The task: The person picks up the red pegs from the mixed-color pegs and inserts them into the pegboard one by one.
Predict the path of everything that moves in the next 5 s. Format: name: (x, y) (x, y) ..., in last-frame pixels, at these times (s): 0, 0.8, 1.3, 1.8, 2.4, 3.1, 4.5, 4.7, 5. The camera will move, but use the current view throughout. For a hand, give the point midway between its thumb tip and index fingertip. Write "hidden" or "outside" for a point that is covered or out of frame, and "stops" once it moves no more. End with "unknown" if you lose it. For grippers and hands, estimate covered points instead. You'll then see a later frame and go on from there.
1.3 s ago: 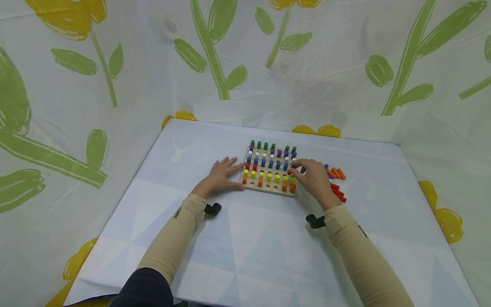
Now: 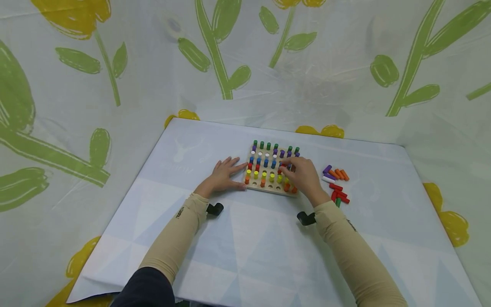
red peg: (282, 168) (275, 168) (271, 167) (267, 167) stops
right hand: (279, 167) (272, 167) (268, 166) (265, 166) (263, 167) (263, 168) (272, 167) (274, 166) (276, 167)

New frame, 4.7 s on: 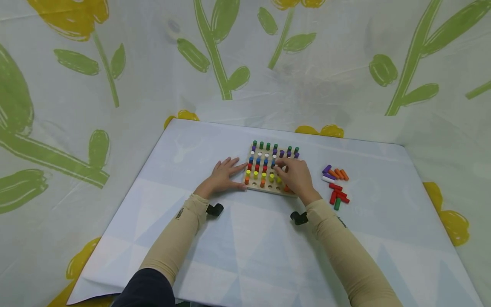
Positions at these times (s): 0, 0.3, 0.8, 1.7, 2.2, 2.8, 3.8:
right hand: (273, 167) (276, 167) (282, 167) (293, 167) (302, 170) (312, 174) (326, 180)

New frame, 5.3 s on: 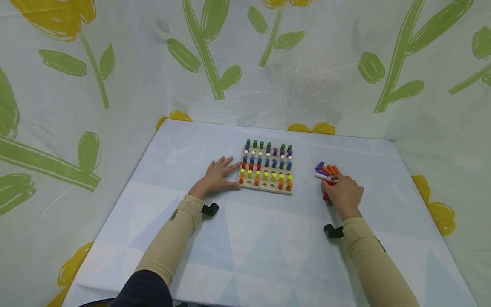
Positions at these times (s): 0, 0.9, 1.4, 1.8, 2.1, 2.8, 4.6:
red peg: (330, 182) (328, 181) (323, 179) (321, 180) (321, 180) (319, 178) (318, 175)
right hand: (328, 183) (325, 183) (318, 181) (314, 181) (316, 179) (320, 174) (317, 174)

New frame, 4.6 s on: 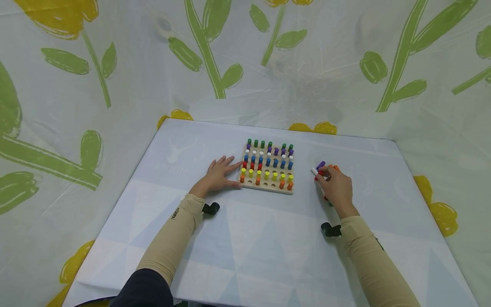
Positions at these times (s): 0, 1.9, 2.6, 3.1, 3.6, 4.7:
red peg: (319, 175) (307, 169) (301, 168) (297, 167) (292, 166) (281, 165)
right hand: (318, 174) (306, 166) (300, 165) (296, 164) (292, 163) (281, 164)

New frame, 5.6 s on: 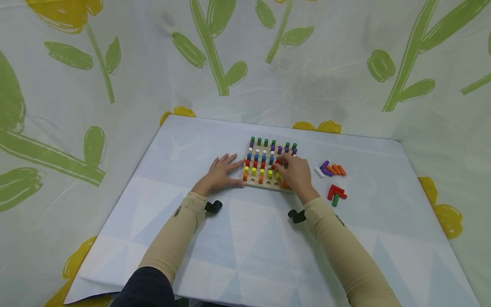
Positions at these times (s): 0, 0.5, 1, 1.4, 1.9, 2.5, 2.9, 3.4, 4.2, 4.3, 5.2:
right hand: (274, 163) (271, 164) (270, 166) (269, 166) (269, 166) (272, 165) (274, 166) (280, 165) (288, 165) (290, 166) (298, 168)

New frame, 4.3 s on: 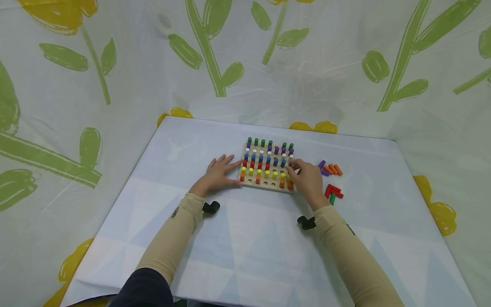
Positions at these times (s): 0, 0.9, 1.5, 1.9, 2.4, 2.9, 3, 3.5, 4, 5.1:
right hand: (287, 166) (294, 168) (302, 171) (306, 174) (309, 176) (313, 181) (314, 181) (318, 184) (323, 187) (326, 194)

